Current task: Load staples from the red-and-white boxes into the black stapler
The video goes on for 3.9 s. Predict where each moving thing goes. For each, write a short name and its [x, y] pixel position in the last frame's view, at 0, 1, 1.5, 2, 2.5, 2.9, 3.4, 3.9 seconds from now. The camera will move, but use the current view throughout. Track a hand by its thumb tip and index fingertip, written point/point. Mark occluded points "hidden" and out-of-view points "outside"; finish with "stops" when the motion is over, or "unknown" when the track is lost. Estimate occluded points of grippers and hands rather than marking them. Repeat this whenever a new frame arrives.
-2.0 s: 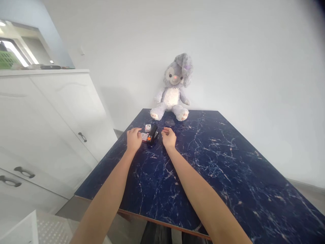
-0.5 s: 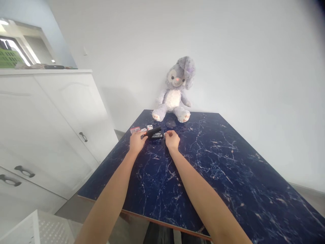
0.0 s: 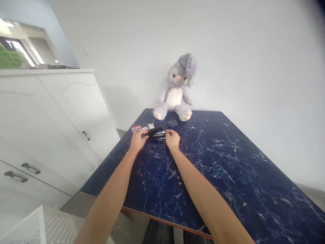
black stapler with orange button: [155, 134] [156, 134] [164, 132] [156, 135] [155, 136] [154, 136] [160, 132] [160, 132]
red-and-white staple box: [136, 129] [144, 131] [151, 131] [138, 129] [145, 132] [146, 132] [147, 134] [148, 135]
left hand: [148, 136]/[148, 132] [142, 132]/[143, 129] [153, 131]/[150, 129] [137, 130]/[134, 125] [147, 129]/[147, 125] [151, 132]/[151, 128] [150, 132]/[152, 132] [152, 135]/[153, 132]
right hand: [169, 134]/[166, 132] [162, 132]/[163, 127] [153, 135]/[152, 133] [157, 135]/[152, 133] [159, 132]/[155, 131] [159, 133]/[155, 130] [153, 136]/[151, 134] [154, 136]/[151, 135]

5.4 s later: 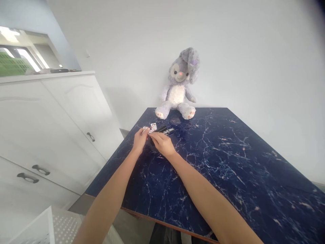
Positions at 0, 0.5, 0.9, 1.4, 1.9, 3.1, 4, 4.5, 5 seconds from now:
black stapler with orange button: [162, 131] [162, 131] [162, 131] [162, 131] [162, 131] [158, 132] [161, 144] stops
left hand: [149, 128]/[149, 133] [148, 129]/[151, 131] [152, 134]/[154, 128] [155, 133]/[154, 126] [153, 133]/[154, 126] [155, 129]/[156, 125] [153, 134]/[154, 140] stops
right hand: [153, 137]/[148, 135] [154, 135]/[151, 134] [157, 132]/[155, 131] [157, 133]/[155, 129] [159, 131]/[157, 130] [170, 135]/[169, 127] [177, 146]/[175, 139] [169, 151]/[167, 138] [169, 152]/[168, 136]

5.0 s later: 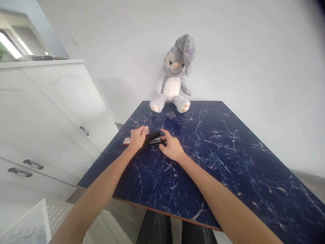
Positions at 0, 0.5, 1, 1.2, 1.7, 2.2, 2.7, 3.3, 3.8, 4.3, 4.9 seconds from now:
black stapler with orange button: [154, 138] [154, 139] [160, 142] stops
red-and-white staple box: hidden hidden [134, 133] [133, 133] [133, 133] [135, 134] [149, 129] [160, 132] [158, 132] [157, 133] [149, 127]
left hand: [146, 128]/[149, 133] [146, 128]/[149, 133] [154, 131]/[158, 135] [138, 128]/[140, 128] [138, 142]/[132, 138] [137, 143]/[134, 141] [153, 133]/[152, 123] [159, 135]/[158, 128] [158, 135]/[157, 127] [159, 136]/[156, 129] [151, 129]/[147, 125]
right hand: [162, 145]/[161, 130] [162, 147]/[160, 131] [166, 142]/[165, 129] [166, 141]/[164, 131] [166, 141]/[163, 132] [166, 141]/[163, 133] [161, 138]/[159, 130] [168, 133]/[164, 129] [164, 134]/[164, 131] [165, 133]/[162, 131] [163, 136]/[162, 129]

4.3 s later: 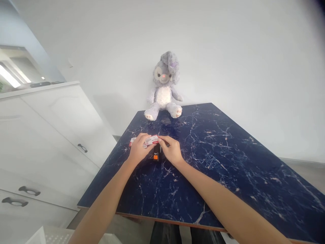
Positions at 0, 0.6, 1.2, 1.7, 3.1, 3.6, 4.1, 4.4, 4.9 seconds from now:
black stapler with orange button: [156, 152] [156, 150] [157, 151] [159, 150] [171, 148] stops
red-and-white staple box: [151, 140] [144, 136] [136, 141] [142, 143] [145, 149] [142, 148] [143, 145] [148, 152] [157, 167]
red-and-white staple box: [133, 142] [133, 142] [133, 142] [133, 142] [133, 142] [133, 142] [133, 142] [133, 142] [162, 172]
left hand: [155, 143]/[152, 137] [147, 138]/[143, 134] [137, 138]/[137, 134] [147, 142]/[149, 139] [150, 158]/[150, 141] [143, 153]/[147, 145] [145, 151]/[148, 140] [150, 162]/[154, 147] [155, 175]/[164, 157]
right hand: [160, 140]/[157, 138] [159, 142]/[157, 136] [162, 150]/[158, 138] [161, 155]/[162, 147] [179, 154]/[174, 143] stops

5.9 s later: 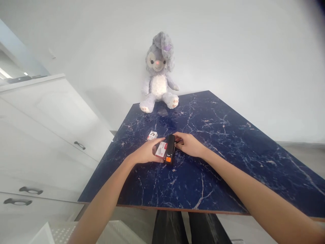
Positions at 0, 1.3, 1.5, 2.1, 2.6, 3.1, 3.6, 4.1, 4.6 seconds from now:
black stapler with orange button: [170, 149] [170, 149] [170, 149] [170, 150] [171, 150] [190, 135] [225, 119] [225, 122] [227, 117]
red-and-white staple box: [161, 149] [163, 149] [162, 152] [162, 152] [163, 151] [185, 136] [223, 117] [223, 121] [223, 118]
red-and-white staple box: [161, 155] [163, 157] [161, 160] [161, 160] [162, 160] [185, 141] [222, 122] stops
small white box with dark print: [152, 136] [152, 136] [153, 136] [165, 141] [165, 140] [182, 127] [220, 110] [219, 113] [217, 111]
left hand: [164, 162]/[167, 137] [164, 153]/[164, 133] [152, 135]/[155, 128] [160, 144]/[164, 134] [163, 166]/[164, 136] [185, 145]/[181, 122] [224, 126]/[221, 108] [225, 132]/[219, 111] [232, 130]/[214, 112]
right hand: [177, 144]/[171, 140] [179, 145]/[173, 144] [179, 145]/[173, 144] [178, 144]/[173, 143] [180, 145]/[178, 144] [194, 119]/[192, 126] [241, 107]/[228, 111] [248, 103]/[231, 105] [250, 106]/[238, 110]

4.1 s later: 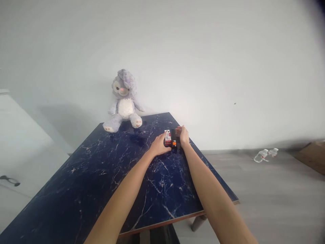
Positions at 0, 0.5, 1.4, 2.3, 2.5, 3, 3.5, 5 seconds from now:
black stapler with orange button: [174, 140] [174, 136] [173, 134] [172, 133] [173, 136] [173, 136] [173, 136] [121, 142]
red-and-white staple box: [168, 140] [168, 137] [169, 139] [168, 140] [168, 141] [168, 141] [168, 141] [113, 147]
red-and-white staple box: [168, 144] [168, 142] [169, 143] [169, 146] [169, 147] [169, 147] hidden [110, 153]
small white box with dark print: [167, 134] [166, 131] [167, 132] [168, 135] [167, 135] [167, 135] [167, 135] [118, 142]
left hand: [171, 149]/[167, 132] [175, 147]/[165, 132] [168, 134]/[168, 131] [161, 130]/[161, 128] [137, 134]/[141, 133] [116, 146]/[115, 152] [126, 148]/[124, 153] [97, 152]/[95, 147]
right hand: [184, 125]/[176, 127] [184, 128]/[180, 130] [173, 132]/[172, 134] [174, 131]/[172, 133] [180, 130]/[179, 130] [179, 136]/[184, 138] [152, 150]/[158, 153] [117, 146]/[125, 140]

